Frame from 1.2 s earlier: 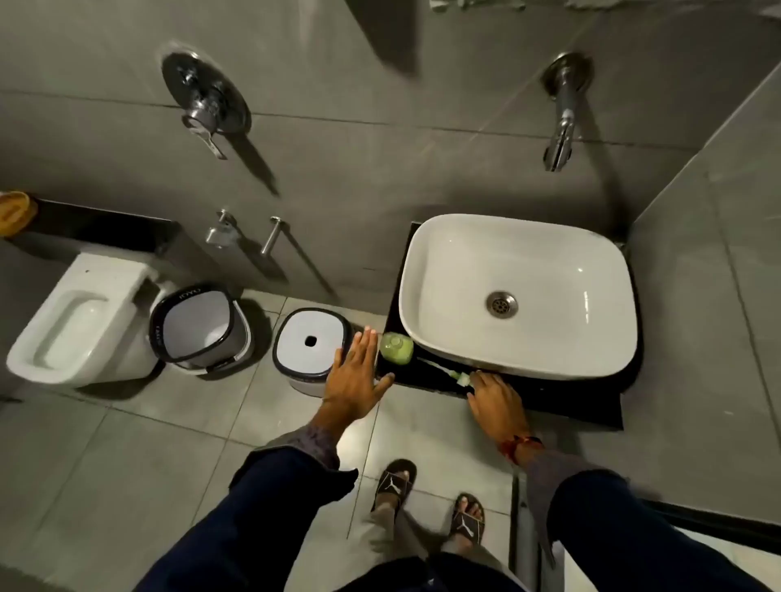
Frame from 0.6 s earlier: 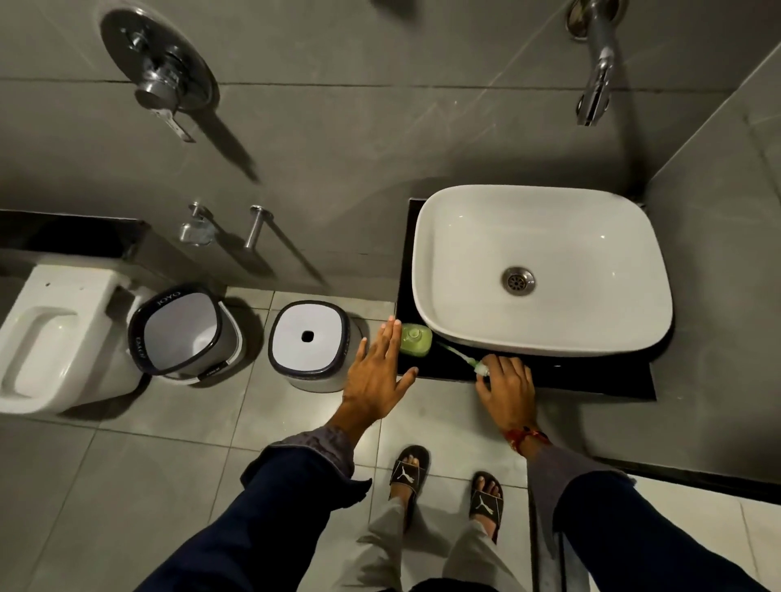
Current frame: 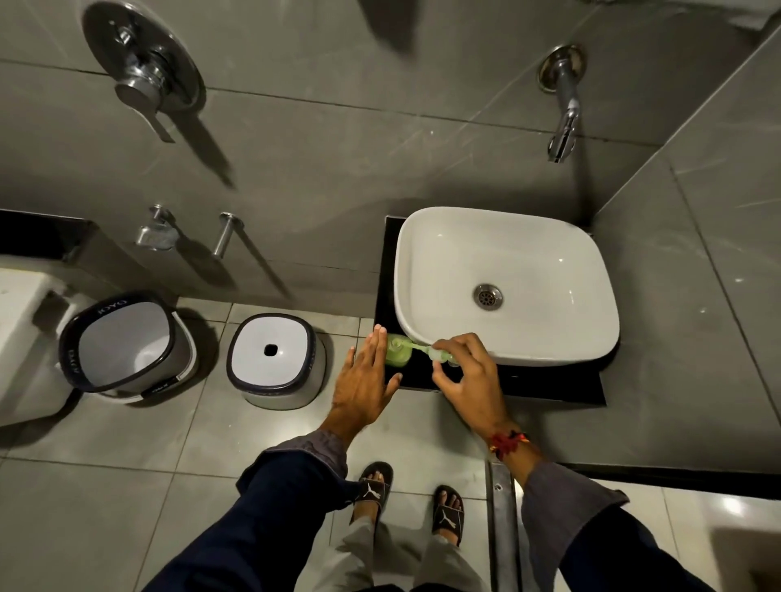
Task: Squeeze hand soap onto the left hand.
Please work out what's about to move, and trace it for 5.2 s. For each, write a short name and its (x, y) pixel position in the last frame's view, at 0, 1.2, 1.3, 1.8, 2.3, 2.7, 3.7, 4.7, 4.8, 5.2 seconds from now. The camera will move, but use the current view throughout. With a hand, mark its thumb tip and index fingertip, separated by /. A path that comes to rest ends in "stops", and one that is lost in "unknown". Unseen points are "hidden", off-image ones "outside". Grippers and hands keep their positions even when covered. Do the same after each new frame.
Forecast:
soap pump with dip tube: (434, 354) (397, 338) (395, 339) (399, 337) (395, 338) (397, 339) hidden (397, 333) stops
right hand: (440, 362)/(438, 344) (379, 334)/(410, 337) (381, 340)/(403, 327) (386, 335)/(412, 340) (382, 338)/(406, 333) (383, 347)/(403, 339) (384, 332)/(407, 335) (383, 336)/(410, 343) (384, 339)/(409, 344) (383, 340)/(408, 349)

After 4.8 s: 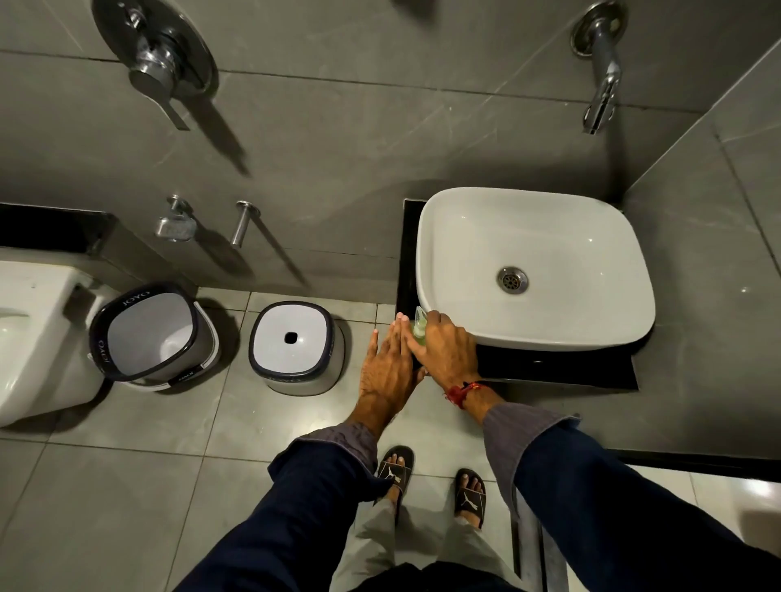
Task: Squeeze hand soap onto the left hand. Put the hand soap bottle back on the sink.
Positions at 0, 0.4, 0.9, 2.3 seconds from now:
left hand: (428, 365)/(407, 320) (429, 367)/(409, 321) (429, 365)/(406, 321) (402, 371)/(397, 327)
right hand: (407, 326)/(433, 330) (407, 326)/(432, 335) (407, 324)/(437, 335) (430, 354)/(428, 334)

